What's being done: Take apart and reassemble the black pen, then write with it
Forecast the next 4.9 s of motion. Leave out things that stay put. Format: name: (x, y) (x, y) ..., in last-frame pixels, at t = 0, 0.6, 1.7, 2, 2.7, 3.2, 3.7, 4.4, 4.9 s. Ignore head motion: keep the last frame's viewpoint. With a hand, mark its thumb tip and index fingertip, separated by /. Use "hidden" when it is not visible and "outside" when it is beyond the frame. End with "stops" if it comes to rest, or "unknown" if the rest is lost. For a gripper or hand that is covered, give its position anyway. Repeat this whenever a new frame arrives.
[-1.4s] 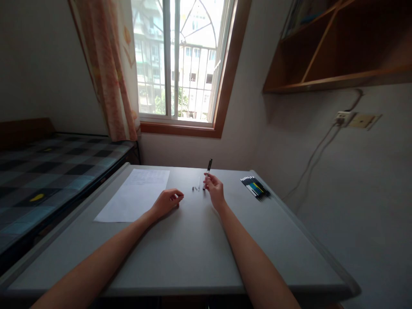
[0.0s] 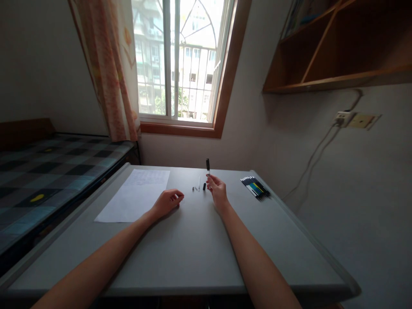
clear pen barrel with black end: (209, 174) (211, 178) (211, 188) stops
left hand: (183, 198)/(183, 199) (183, 198)/(183, 199) (183, 199)/(183, 199) (183, 199)/(183, 199) (185, 206)/(188, 195) (186, 209)/(190, 198) stops
right hand: (209, 178)/(207, 176) (212, 180)/(212, 180) (214, 192)/(216, 190) (215, 192)/(216, 193) (226, 187)/(226, 190) (223, 190)/(222, 194) (222, 190)/(222, 194) (222, 190)/(222, 194) (217, 189)/(218, 192)

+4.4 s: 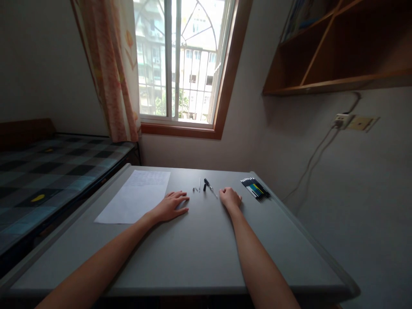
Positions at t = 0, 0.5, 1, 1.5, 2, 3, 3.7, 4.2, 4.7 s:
clear pen barrel with black end: (211, 188) (211, 188) (211, 188) (211, 188) (211, 188) (211, 188) (211, 188) (211, 188) (213, 180)
right hand: (222, 191)/(222, 195) (218, 190)/(218, 193) (216, 189)/(218, 193) (217, 189)/(218, 193) (216, 189)/(218, 194) (213, 190)/(217, 194) (213, 193)/(216, 195) (214, 193)/(216, 195) (217, 186)/(218, 188)

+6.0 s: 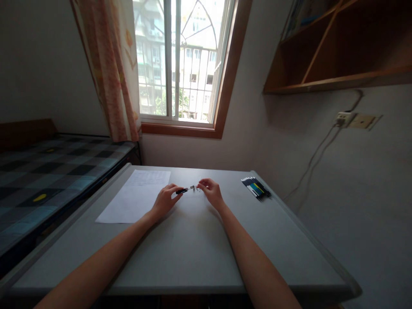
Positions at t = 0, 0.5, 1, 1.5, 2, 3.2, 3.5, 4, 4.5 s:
right hand: (198, 185)/(200, 184) (201, 182)/(200, 180) (207, 188)/(204, 184) (204, 191)/(202, 187) (206, 188)/(203, 185) (211, 179)/(213, 180) (210, 179)/(212, 180) (209, 180)/(212, 182) (207, 181)/(208, 179)

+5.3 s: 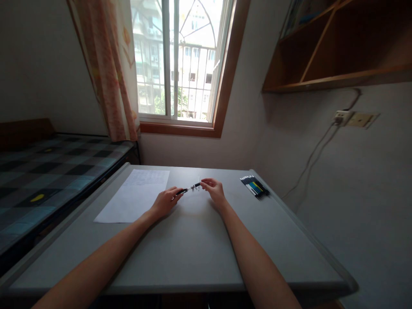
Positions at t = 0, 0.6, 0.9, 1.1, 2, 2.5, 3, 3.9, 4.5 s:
black pen grip sleeve: (198, 185) (194, 177) (194, 177) (194, 177) (194, 177) (194, 178) (195, 178) (197, 181) (198, 181)
thin white ink refill: (199, 184) (199, 184) (199, 184) (199, 183) (208, 189) (207, 191) (208, 192) (212, 178) (212, 178)
right hand: (201, 183)/(202, 181) (203, 188)/(199, 183) (202, 193)/(196, 187) (202, 192)/(197, 187) (208, 191)/(203, 188) (207, 191)/(208, 192) (207, 192)/(207, 193) (221, 176)/(222, 176) (222, 176)/(222, 176)

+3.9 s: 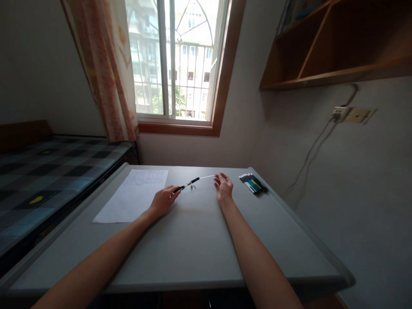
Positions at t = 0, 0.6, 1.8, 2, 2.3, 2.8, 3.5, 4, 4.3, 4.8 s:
clear pen barrel with black end: (186, 185) (187, 186) (186, 187) (186, 187) (186, 187) (186, 186) (186, 186) (185, 185) (178, 184) (176, 183)
black pen grip sleeve: (195, 179) (196, 180) (197, 182) (196, 183) (197, 182) (196, 182) (196, 182) (196, 182) (189, 186) (185, 187)
thin white ink refill: (209, 176) (209, 177) (203, 179) (203, 180) (202, 180) (201, 181) (201, 180) (201, 181) (194, 187) (190, 191)
left hand: (179, 192)/(181, 190) (180, 193)/(182, 190) (180, 193)/(182, 191) (180, 194)/(182, 191) (180, 193)/(182, 191) (178, 191)/(177, 182) (178, 192)/(179, 186) (178, 190)/(178, 183) (174, 185)/(170, 179) (171, 182)/(163, 176)
right hand: (219, 175)/(220, 174) (220, 175)/(221, 174) (208, 177)/(207, 178) (206, 178)/(206, 179) (205, 179)/(205, 180) (204, 180)/(203, 181) (203, 180)/(203, 182) (202, 181)/(202, 183) (195, 187)/(196, 190) (192, 193)/(191, 194)

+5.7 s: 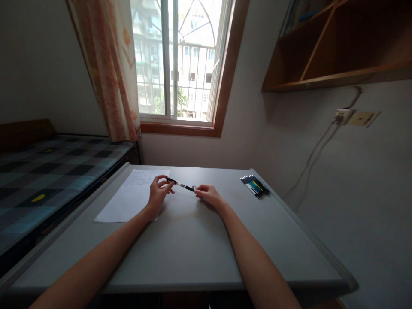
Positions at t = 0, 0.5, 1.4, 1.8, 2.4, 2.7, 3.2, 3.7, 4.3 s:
black pen grip sleeve: (190, 189) (196, 184) (195, 183) (195, 183) (194, 184) (192, 181) stops
thin white ink refill: (195, 191) (200, 183) (200, 183) (200, 183) hidden hidden hidden hidden hidden
left hand: (174, 183)/(167, 178) (180, 188)/(177, 186) stops
right hand: (195, 192)/(196, 193) (202, 182)/(202, 182) (203, 183)/(202, 184) (202, 182)/(201, 182) (199, 185)/(198, 184) (199, 189)/(197, 183) (195, 198)/(193, 189) (196, 196)/(195, 192) (203, 192)/(198, 190)

